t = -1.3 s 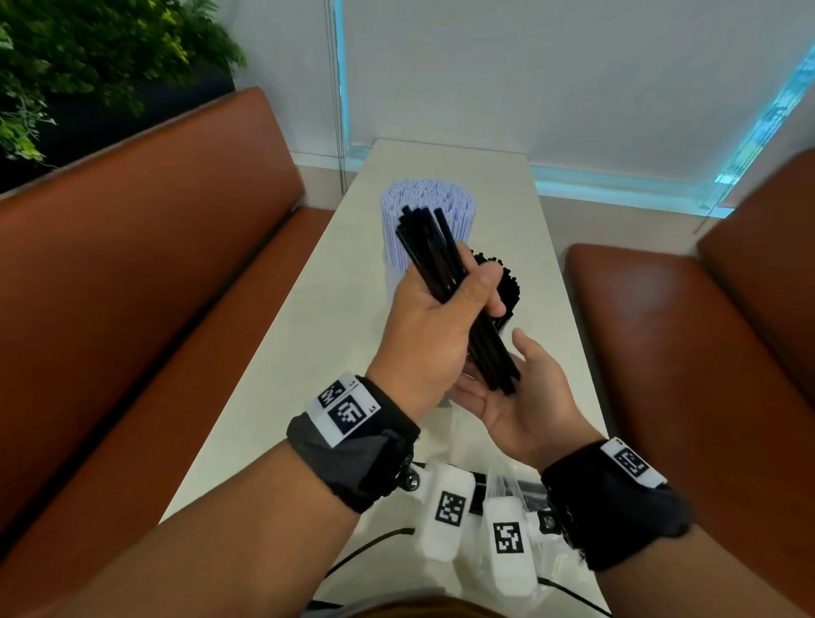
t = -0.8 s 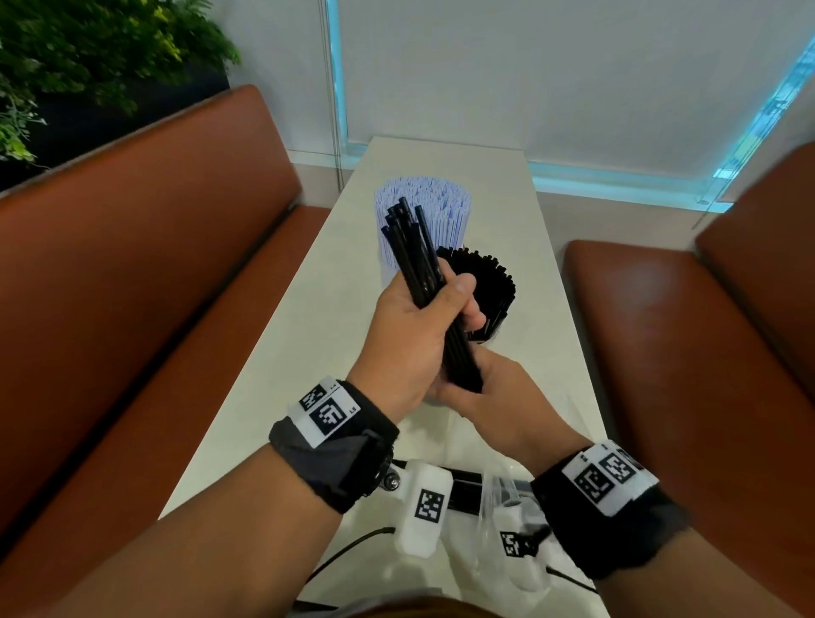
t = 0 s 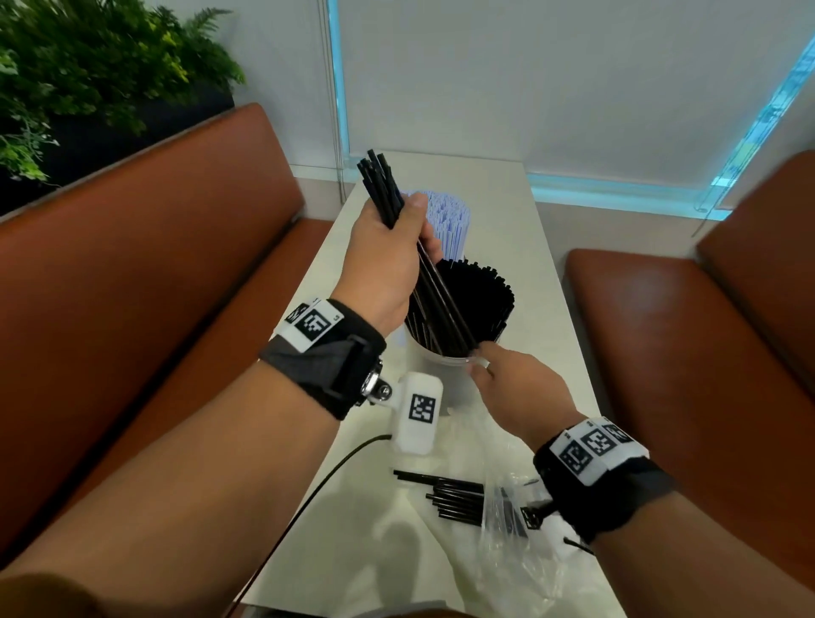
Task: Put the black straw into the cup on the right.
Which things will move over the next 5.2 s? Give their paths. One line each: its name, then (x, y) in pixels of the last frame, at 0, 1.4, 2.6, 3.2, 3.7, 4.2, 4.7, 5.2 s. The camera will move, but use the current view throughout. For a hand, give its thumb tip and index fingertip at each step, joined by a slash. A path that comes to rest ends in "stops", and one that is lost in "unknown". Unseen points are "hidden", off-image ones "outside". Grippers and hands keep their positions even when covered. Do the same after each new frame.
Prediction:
thick bundle of black straws: (415, 255) (459, 308) hidden hidden hidden hidden hidden hidden
thin bundle of black straws: (469, 501) (469, 501) (469, 501) (469, 501) (469, 501) (469, 501) (442, 474) (353, 433)
clear plastic bag: (503, 522) (503, 522) (503, 522) (503, 522) (503, 522) (503, 522) (500, 519) (482, 504)
left hand: (418, 201)/(416, 211) (479, 280)/(472, 250) (490, 341)/(490, 284) (496, 303)/(508, 265) (491, 317)/(495, 272) (439, 418)/(420, 432) (474, 493)/(475, 483) (368, 437)/(364, 435)
right hand: (474, 361)/(472, 361) (470, 357)/(472, 362) (474, 359)/(471, 363) (471, 361)/(467, 356) (470, 359)/(469, 359) (461, 445)/(489, 446) (484, 401)/(477, 409) (475, 415)/(467, 408)

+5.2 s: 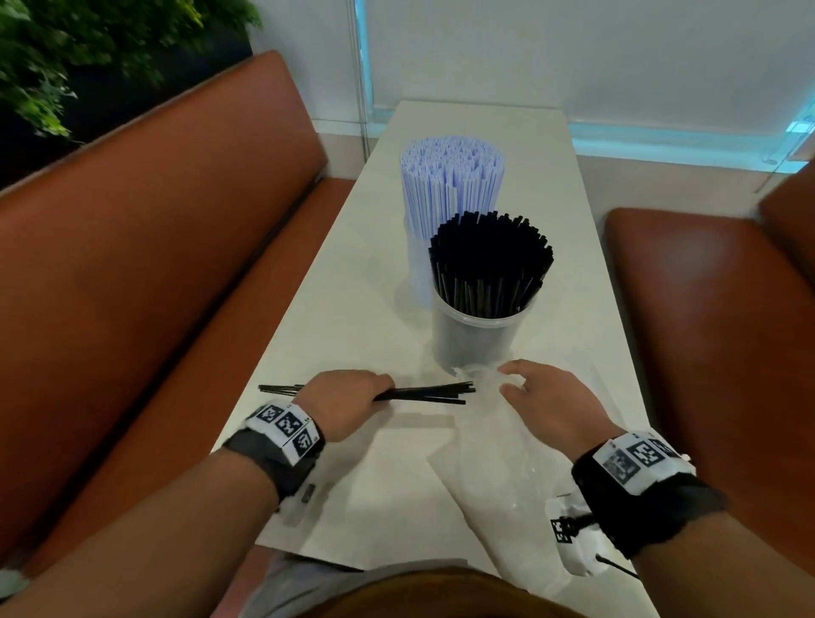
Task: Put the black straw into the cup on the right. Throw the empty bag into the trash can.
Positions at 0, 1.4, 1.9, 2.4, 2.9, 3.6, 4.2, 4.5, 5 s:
thin bundle of black straws: (376, 394) (446, 277) (453, 228) (457, 209) hidden hidden hidden hidden hidden
left hand: (391, 398)/(386, 396) (463, 223)/(458, 237) (462, 133)/(453, 175) (488, 150)/(474, 187) (510, 213)/(476, 177) (526, 297)/(526, 245) (525, 283)/(515, 237) (500, 366)/(465, 374) (459, 393)/(454, 395)
right hand: (503, 380)/(494, 373) (458, 353)/(467, 372) (506, 323)/(504, 323) (501, 322)/(502, 326) (502, 322)/(501, 324) (507, 324)/(501, 330) (521, 323)/(510, 310) (570, 392)/(612, 413) (594, 418)/(588, 422)

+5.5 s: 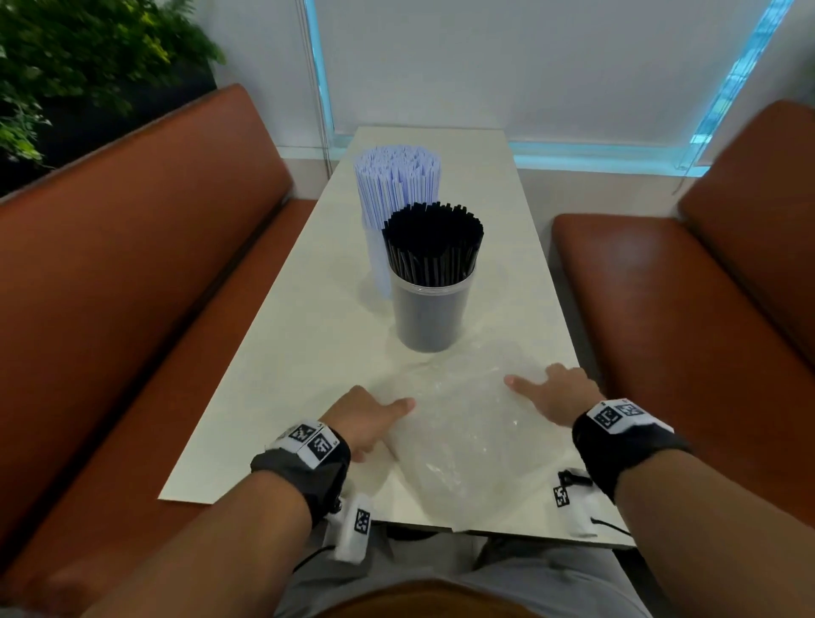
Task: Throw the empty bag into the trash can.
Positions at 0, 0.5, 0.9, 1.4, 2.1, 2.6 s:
clear plastic bag: (463, 427) (473, 385) (475, 372) (424, 424) (441, 388) (457, 405)
left hand: (415, 399)/(384, 419) (425, 371)/(416, 394) (408, 371)/(415, 344) (348, 355)/(358, 337) (441, 377)/(446, 349) (395, 321)/(448, 346)
right hand: (507, 376)/(551, 376) (537, 356)/(530, 359) (523, 384)/(518, 362) (446, 349)/(437, 354) (462, 387)/(456, 349) (483, 388)/(495, 385)

